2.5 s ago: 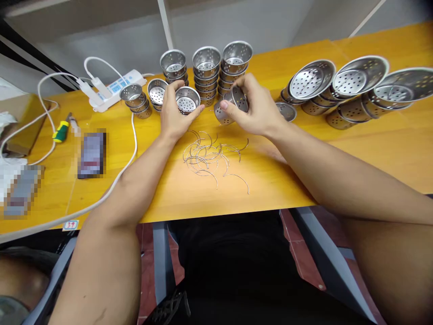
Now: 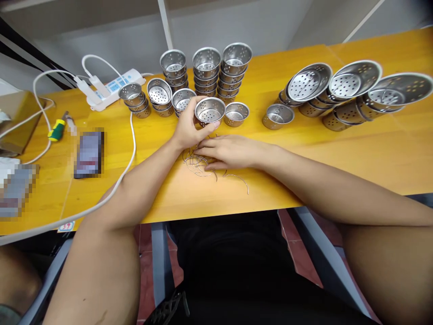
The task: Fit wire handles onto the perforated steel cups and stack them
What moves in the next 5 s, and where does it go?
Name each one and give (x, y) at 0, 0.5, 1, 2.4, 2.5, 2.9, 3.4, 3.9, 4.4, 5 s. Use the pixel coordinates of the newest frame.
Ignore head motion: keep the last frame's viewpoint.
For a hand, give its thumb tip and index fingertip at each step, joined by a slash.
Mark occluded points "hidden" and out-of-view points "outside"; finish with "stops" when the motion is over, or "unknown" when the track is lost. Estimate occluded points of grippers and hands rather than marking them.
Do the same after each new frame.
perforated steel cup: (210, 113) (210, 111) (208, 108) (201, 103) (201, 104) (200, 108) (199, 109) (200, 108) (199, 103) (212, 120)
curved wire handle: hidden hidden hidden hidden hidden hidden hidden (211, 142) (225, 113) (233, 96)
left hand: (213, 130)/(208, 99) (214, 130)/(208, 97) (215, 126)/(206, 91) (207, 121)/(196, 88) unknown
right hand: (203, 168)/(195, 157) (207, 148)/(206, 150) (214, 146)/(208, 151) (214, 132)/(209, 133) (215, 130)/(210, 130) (210, 130)/(212, 131) (206, 153)/(206, 141) (211, 142)/(211, 144) (229, 104)/(224, 103) (237, 87)/(234, 93)

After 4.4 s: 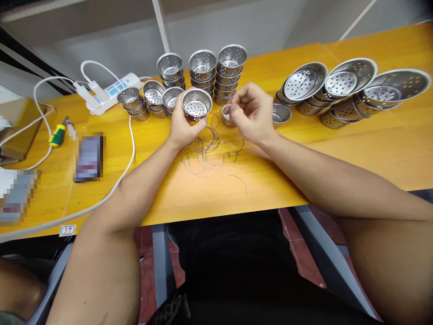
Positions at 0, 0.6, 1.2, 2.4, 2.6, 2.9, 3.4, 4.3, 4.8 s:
perforated steel cup: (197, 105) (210, 121) (213, 125) (204, 111) (206, 112) (207, 113) (206, 114) (205, 112) (208, 113)
curved wire handle: (222, 114) (229, 97) (222, 105) (226, 100) (224, 101) (220, 106) (217, 115) (222, 107) (211, 115)
left hand: (204, 123)/(193, 91) (218, 141)/(217, 109) (219, 150)/(217, 112) (215, 130)/(203, 96) (217, 134)/(205, 97) (218, 135)/(207, 100) (214, 133)/(212, 108) (215, 129)/(207, 99) (216, 131)/(209, 98)
right hand: (226, 105)/(221, 104) (233, 88)/(231, 94) (220, 107)/(214, 104) (225, 101)/(219, 96) (224, 101)/(216, 96) (219, 104)/(212, 103) (218, 118)/(216, 112) (212, 119)/(213, 111) (206, 137)/(204, 122)

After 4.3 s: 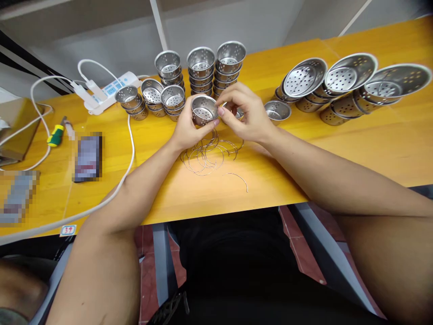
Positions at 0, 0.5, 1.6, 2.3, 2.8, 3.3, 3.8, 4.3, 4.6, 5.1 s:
perforated steel cup: (204, 110) (207, 111) (250, 92) (246, 95) (252, 95) (262, 95) stops
perforated steel cup: (238, 112) (238, 112) (238, 112) (238, 112) (231, 107) (220, 113) (206, 113) (204, 113) (202, 108) (200, 108)
curved wire handle: (221, 105) (209, 113) hidden hidden hidden hidden hidden hidden hidden hidden
left hand: (215, 128)/(206, 97) (215, 130)/(208, 97) (216, 135)/(214, 102) (217, 135)/(220, 118) (216, 136)/(220, 121) (217, 137)/(212, 101) (213, 130)/(204, 95) (212, 127)/(202, 96) (209, 122)/(197, 91) (210, 122)/(195, 93)
right hand: (211, 117)/(212, 109) (205, 135)/(202, 120) (231, 98)/(239, 75) (233, 99)/(239, 97) (227, 101)/(233, 100) (215, 125)/(212, 92) (227, 115)/(239, 103) (226, 132)/(232, 122) (206, 152)/(203, 140) (212, 142)/(211, 144)

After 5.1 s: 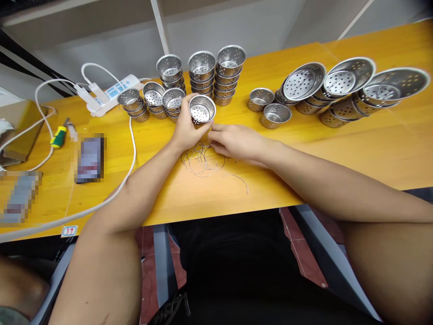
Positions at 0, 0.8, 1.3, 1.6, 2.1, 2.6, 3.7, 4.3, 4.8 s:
perforated steel cup: (201, 110) (215, 128) (215, 126) (213, 128) (204, 112) (206, 114) (210, 120) (212, 120) (206, 117)
curved wire handle: (212, 144) (233, 93) (232, 93) (221, 110) (235, 97) (230, 105) (220, 110) (219, 111) (216, 117)
left hand: (210, 124)/(196, 95) (220, 150)/(222, 117) (222, 146)/(221, 117) (218, 146)/(218, 118) (214, 130)/(203, 96) (215, 130)/(206, 100) (218, 143)/(208, 103) (220, 144)/(209, 104) (214, 132)/(211, 109)
right hand: (213, 144)/(212, 145) (237, 82)/(240, 87) (232, 83)/(233, 88) (218, 112)/(215, 110) (227, 95)/(232, 98) (220, 100)/(221, 103) (212, 110)/(212, 108) (211, 112)/(213, 111) (215, 124)/(219, 117)

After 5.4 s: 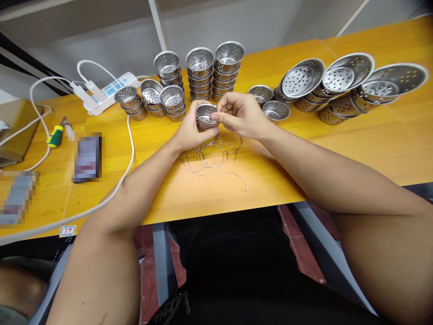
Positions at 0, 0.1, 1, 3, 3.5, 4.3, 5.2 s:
perforated steel cup: (206, 116) (207, 116) (203, 113) (263, 88) stops
perforated steel cup: (172, 97) (172, 97) (172, 97) (172, 97) (172, 97) (173, 97) (208, 103)
left hand: (217, 134)/(209, 106) (217, 133)/(209, 106) (211, 130)/(203, 99) (213, 135)/(216, 114) (214, 135)/(215, 126) (213, 135)/(216, 127) (218, 128)/(206, 93)
right hand: (212, 122)/(220, 114) (212, 123)/(219, 115) (209, 129)/(205, 116) unknown

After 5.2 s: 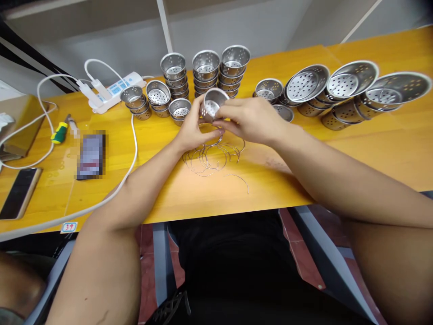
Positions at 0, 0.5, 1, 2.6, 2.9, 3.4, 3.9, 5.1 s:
perforated steel cup: (214, 105) (204, 107) (204, 109) hidden (209, 114) (218, 122) (216, 121) (211, 115)
curved wire handle: hidden hidden hidden (221, 128) (229, 118) (225, 113) (223, 112) (226, 106)
left hand: (222, 129)/(211, 95) (215, 121)/(203, 90) (213, 122)/(201, 96) unknown
right hand: (213, 122)/(211, 123) (214, 157)/(210, 146) (212, 145)/(212, 148) (219, 126)/(216, 128) (218, 111)/(219, 111) (216, 112)/(219, 115) (217, 110)/(218, 113) (224, 116)/(219, 104)

